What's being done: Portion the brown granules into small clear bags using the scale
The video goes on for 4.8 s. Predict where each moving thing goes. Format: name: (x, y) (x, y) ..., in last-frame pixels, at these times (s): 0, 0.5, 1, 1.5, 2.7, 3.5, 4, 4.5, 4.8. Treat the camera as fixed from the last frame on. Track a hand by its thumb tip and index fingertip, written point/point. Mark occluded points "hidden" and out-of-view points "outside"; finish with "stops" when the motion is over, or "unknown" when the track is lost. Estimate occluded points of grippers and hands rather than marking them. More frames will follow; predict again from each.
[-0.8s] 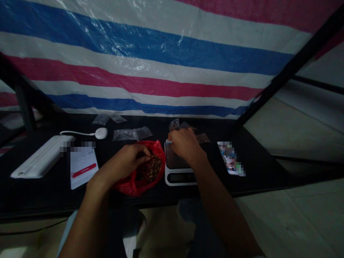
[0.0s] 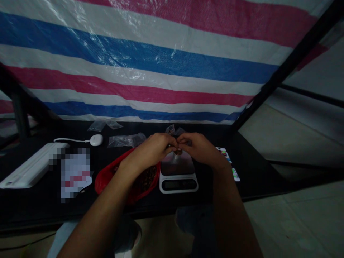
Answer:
left hand: (175, 147)/(178, 150) (179, 146)/(183, 149) (181, 147)/(186, 145) (180, 144)/(186, 144) (175, 140)/(183, 137) (176, 140)/(180, 136) (173, 138)/(178, 136) (168, 148)/(179, 147) (169, 136)/(171, 123)
right hand: (179, 147)/(174, 147) (185, 143)/(180, 144) (187, 142)/(182, 143) (178, 147)/(176, 150) (178, 148)/(173, 150) (186, 149)/(182, 148) (192, 149)/(187, 148) (195, 150)/(190, 151) (188, 145)/(184, 143)

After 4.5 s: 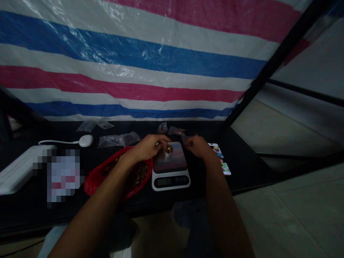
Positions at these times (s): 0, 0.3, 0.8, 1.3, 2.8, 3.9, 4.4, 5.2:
small clear measuring cup: (168, 151) (168, 151) (168, 151) (168, 151) (164, 149) (156, 155) (152, 151) (170, 149)
small clear zip bag: (163, 128) (160, 126) (156, 126) (158, 127) (149, 157) (148, 158) (142, 154) (139, 155)
left hand: (160, 146)/(171, 144) (161, 134)/(163, 121) (156, 132)/(158, 120) (151, 127)/(150, 128) (156, 162)/(152, 140) (159, 164)/(154, 143) (156, 159)/(147, 134) (155, 156)/(146, 137)
right hand: (188, 147)/(183, 148) (179, 142)/(176, 140) (171, 147)/(167, 145) (177, 142)/(173, 140) (165, 155)/(161, 147) (155, 157)/(150, 154) (150, 154)/(139, 144) (170, 153)/(165, 144)

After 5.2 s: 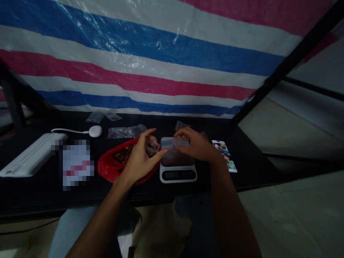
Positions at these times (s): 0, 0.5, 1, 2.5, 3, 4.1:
small clear measuring cup: (181, 143) (180, 144) (180, 142) (178, 144) (174, 144) hidden
small clear zip bag: (153, 146) (156, 146) (158, 149) (151, 150) (154, 152) (169, 133)
left hand: (165, 149)/(156, 130) (156, 146)/(154, 130) (157, 142)/(154, 143) (151, 140)/(149, 143) (158, 143)/(158, 145) unknown
right hand: (179, 147)/(173, 138) (171, 152)/(173, 143) (168, 143)/(168, 144) (165, 144)/(164, 146) (159, 143)/(159, 145) (151, 146)/(150, 139)

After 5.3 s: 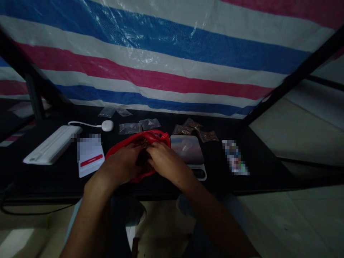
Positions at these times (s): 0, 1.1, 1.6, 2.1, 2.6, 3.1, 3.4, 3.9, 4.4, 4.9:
left hand: (143, 163)/(148, 156) (148, 161)/(154, 148) (149, 159)/(157, 153) (148, 156)/(155, 154) (149, 151)/(155, 151) (151, 150)/(156, 151) (155, 149)/(160, 149) (189, 141)/(194, 147) (188, 146)/(193, 144) (190, 144)/(196, 144)
right hand: (149, 158)/(145, 155) (183, 138)/(178, 138) (188, 143)/(183, 144) (185, 144)/(179, 137) (217, 133)/(215, 132) (228, 157)/(235, 163) (227, 158)/(234, 161) (227, 157)/(233, 159) (227, 155)/(236, 163) (227, 154)/(235, 157)

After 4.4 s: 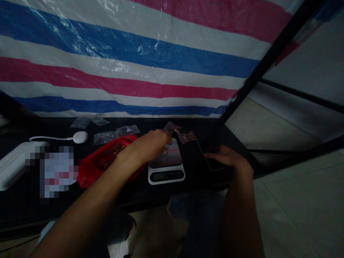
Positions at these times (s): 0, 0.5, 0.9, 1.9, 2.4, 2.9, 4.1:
left hand: (165, 149)/(170, 147) (166, 147)/(172, 147) (158, 142)/(162, 146) (125, 170)/(131, 162) (122, 161)/(129, 159) (124, 159)/(133, 157) (117, 164)/(124, 163)
right hand: (204, 154)/(212, 160) (204, 152)/(211, 154) (222, 126)/(224, 128) (130, 165)/(128, 161) (133, 159)/(130, 161) (152, 144)/(145, 145) (163, 142)/(157, 144)

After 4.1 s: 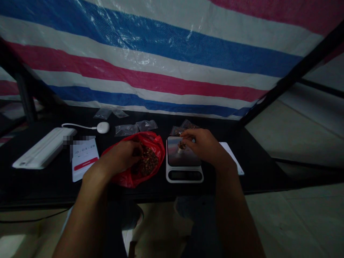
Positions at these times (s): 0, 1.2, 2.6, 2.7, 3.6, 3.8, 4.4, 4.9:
small clear zip bag: (147, 125) (147, 125) (147, 125) (147, 125) (150, 126) (151, 127) (155, 119) (170, 146)
left hand: (137, 157)/(143, 156) (142, 155)/(148, 158) (183, 143)/(191, 146) (183, 144)/(192, 145) (157, 130)/(156, 117) (160, 131)/(158, 123) (162, 124)/(162, 113) (175, 153)/(177, 132)
right hand: (185, 140)/(178, 142) (189, 140)/(184, 142) (190, 144)/(186, 145) (190, 145)/(186, 145) (198, 136)/(193, 135) (197, 136)/(192, 135) (193, 142)/(189, 137) (182, 152)/(180, 147)

